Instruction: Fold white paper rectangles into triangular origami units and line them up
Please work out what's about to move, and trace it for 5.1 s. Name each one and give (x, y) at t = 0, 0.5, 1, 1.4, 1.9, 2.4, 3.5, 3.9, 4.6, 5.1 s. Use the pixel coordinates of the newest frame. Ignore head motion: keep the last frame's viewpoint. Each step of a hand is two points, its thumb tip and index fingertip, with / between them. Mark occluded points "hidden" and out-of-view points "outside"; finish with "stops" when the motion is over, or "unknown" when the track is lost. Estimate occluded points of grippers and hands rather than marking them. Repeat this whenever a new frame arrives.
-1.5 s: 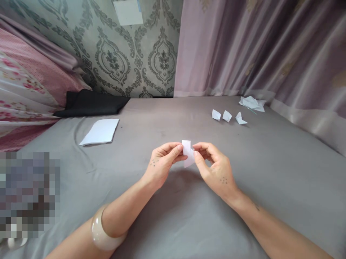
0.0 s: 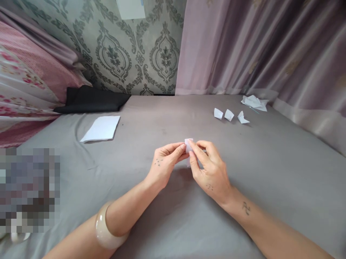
white folded origami paper: (189, 146) (188, 149) (188, 152) (189, 154) (190, 156) (190, 161) (189, 163) (189, 165) (185, 167) (180, 170)
left hand: (186, 146)/(190, 144) (185, 145)/(190, 144) (189, 146)/(193, 144) (190, 148)/(193, 145) (191, 149)/(192, 144) (189, 148)/(191, 151) (188, 148)/(189, 150) (185, 149)/(186, 153) (184, 149)/(183, 154) (182, 146)/(178, 153)
right hand: (194, 155)/(188, 139) (191, 154)/(186, 141) (190, 148)/(185, 146) (192, 146)/(187, 147) (192, 149)/(189, 152) (191, 150)/(190, 158) (188, 148)/(188, 149) (187, 149)/(187, 151) (191, 157)/(183, 152) (188, 160)/(178, 157)

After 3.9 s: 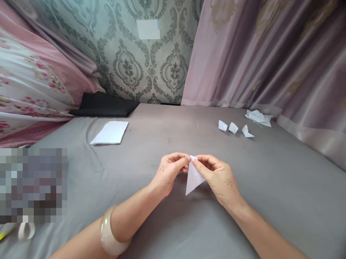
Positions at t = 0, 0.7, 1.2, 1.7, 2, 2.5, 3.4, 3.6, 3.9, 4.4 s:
white folded origami paper: (194, 176) (190, 177) (184, 180) (193, 181) (194, 182) (193, 179) (192, 175) (190, 175) (188, 171) (195, 170)
left hand: (191, 159)/(191, 163) (190, 159)/(189, 164) (188, 156)/(184, 163) (195, 158)/(191, 165) (196, 159)/(191, 166) (195, 158)/(190, 163) (195, 155)/(189, 161) (191, 154)/(187, 160) (187, 152)/(184, 158) (190, 152)/(191, 161)
right hand: (194, 159)/(193, 161) (196, 168)/(188, 162) (193, 170)/(183, 167) (196, 165)/(189, 167) (194, 164)/(193, 170) (193, 163)/(191, 167) (192, 161)/(189, 167) (190, 161)/(186, 167) (187, 162)/(185, 167) (195, 159)/(191, 161)

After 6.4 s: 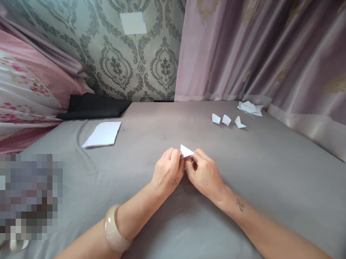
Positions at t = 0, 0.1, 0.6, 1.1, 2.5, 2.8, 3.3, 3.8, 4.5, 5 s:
white folded origami paper: (186, 152) (184, 151) (179, 155) (182, 158) (189, 165) (191, 168) (191, 171) (188, 163) (190, 159) (190, 161)
left hand: (180, 157)/(181, 160) (178, 156)/(180, 154) (177, 156)/(181, 146) (178, 159)/(184, 149) (185, 163)/(195, 158) (185, 163)/(196, 163) (195, 162)/(197, 167) (191, 156)/(194, 157) (191, 158)/(191, 161) (192, 158)/(186, 160)
right hand: (188, 158)/(189, 165) (188, 158)/(189, 165) (189, 160)/(190, 168) (191, 161)/(190, 168) (198, 155)/(196, 162) (198, 158)/(195, 165) (196, 153)/(193, 159) (192, 158)/(187, 159) (195, 153)/(193, 158) (188, 165)/(186, 163)

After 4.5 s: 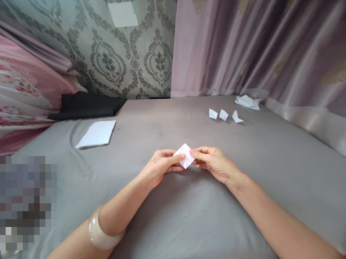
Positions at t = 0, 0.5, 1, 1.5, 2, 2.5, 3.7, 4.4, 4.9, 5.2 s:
white folded origami paper: (185, 156) (185, 158) (188, 156) (186, 157) (179, 162) (184, 154) (190, 161) (185, 158) (189, 157) (185, 145)
left hand: (186, 155)/(187, 159) (187, 156)/(182, 158) (187, 153)/(179, 160) (185, 153)/(178, 161) (186, 153)/(177, 160) (183, 149)/(181, 159) (186, 155)/(183, 160) (187, 158)/(183, 163) (186, 157)/(184, 161) (179, 147)/(182, 143)
right hand: (190, 150)/(188, 156) (183, 163)/(181, 160) (184, 164)/(186, 160) (185, 167)/(186, 160) (183, 159)/(181, 163) (188, 151)/(191, 156) (189, 150)/(188, 152) (188, 154)/(185, 153) (192, 156)/(188, 154) (193, 147)/(186, 147)

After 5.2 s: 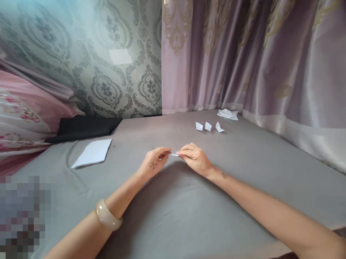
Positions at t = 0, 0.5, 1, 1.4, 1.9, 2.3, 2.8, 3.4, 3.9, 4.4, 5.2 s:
white folded origami paper: (175, 154) (178, 159) (178, 161) stops
left hand: (169, 157)/(172, 153) (172, 164)/(176, 160) (174, 161)/(175, 164) (172, 161)/(172, 164) (170, 159)/(170, 163) (171, 159)/(169, 163) (171, 160)/(169, 163) (172, 160)/(180, 161) (168, 160)/(169, 156) (173, 165)/(179, 163) (175, 167)/(173, 170)
right hand: (181, 155)/(175, 156) (188, 162)/(177, 159) (184, 164)/(178, 163) (183, 160)/(181, 164) (183, 157)/(186, 164) (183, 158)/(186, 163) (182, 158)/(186, 163) (185, 156)/(180, 157) (178, 165)/(174, 162) (180, 167)/(177, 165) (180, 160)/(177, 160)

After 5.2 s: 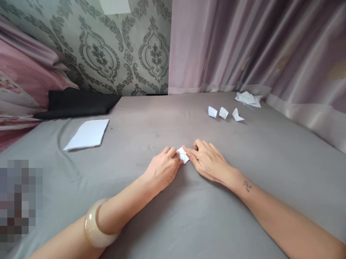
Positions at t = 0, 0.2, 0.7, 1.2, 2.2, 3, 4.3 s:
white folded origami paper: (183, 155) (183, 154) (187, 158) (187, 146) (185, 149) (183, 154) (182, 152)
left hand: (182, 161)/(178, 162) (180, 158)/(176, 163) (174, 151)/(176, 154) (185, 150)/(182, 146) (178, 151)/(179, 152) (178, 157)/(177, 160) (177, 153)/(173, 158)
right hand: (188, 153)/(185, 151) (187, 149)/(184, 152) (190, 154)/(188, 152) (190, 151)/(188, 147) (193, 151)/(189, 154) (190, 159)/(188, 161) (188, 152)/(195, 160)

